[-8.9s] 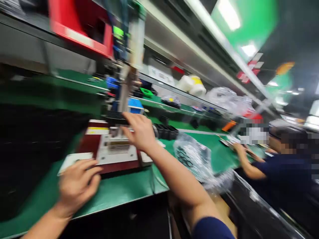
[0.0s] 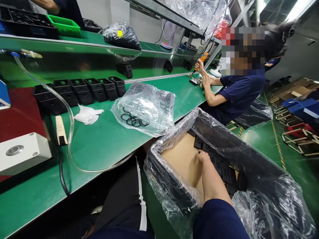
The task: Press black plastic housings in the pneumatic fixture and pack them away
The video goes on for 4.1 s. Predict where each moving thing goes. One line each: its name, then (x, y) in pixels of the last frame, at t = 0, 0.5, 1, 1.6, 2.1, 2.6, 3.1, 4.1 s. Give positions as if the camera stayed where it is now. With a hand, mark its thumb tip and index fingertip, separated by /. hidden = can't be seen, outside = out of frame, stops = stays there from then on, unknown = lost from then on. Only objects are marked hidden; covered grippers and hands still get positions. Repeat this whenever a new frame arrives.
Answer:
black plastic housing: (198, 144) (205, 143) (42, 190) hidden hidden hidden hidden hidden
right hand: (196, 151)/(199, 151) (210, 142)/(210, 145) (51, 232)/(65, 203) unknown

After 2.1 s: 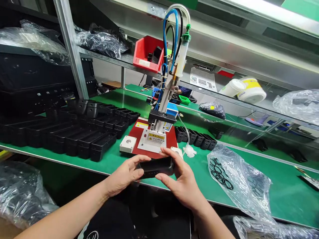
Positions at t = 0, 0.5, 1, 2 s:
black plastic housing: (155, 167) (166, 112) stops
left hand: (146, 167)/(151, 161) (164, 114)/(162, 106) (156, 105)/(160, 105) (156, 102)/(160, 105)
right hand: (156, 177)/(162, 150) (168, 119)/(170, 109) (175, 110)/(169, 109) (177, 107)/(170, 109)

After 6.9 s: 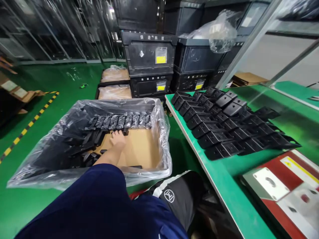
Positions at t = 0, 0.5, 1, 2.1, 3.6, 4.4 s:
black plastic housing: (121, 133) (134, 135) (167, 155) outside outside outside
left hand: (127, 137)/(123, 133) (141, 130)/(139, 132) (177, 134)/(171, 151) unknown

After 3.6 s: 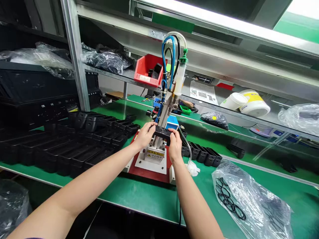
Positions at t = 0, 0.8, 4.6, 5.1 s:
left hand: (155, 125)/(157, 124) (127, 178)/(128, 172) unknown
right hand: (173, 132)/(169, 129) (215, 176)/(210, 177) (186, 184)/(185, 186) (186, 184)/(185, 187)

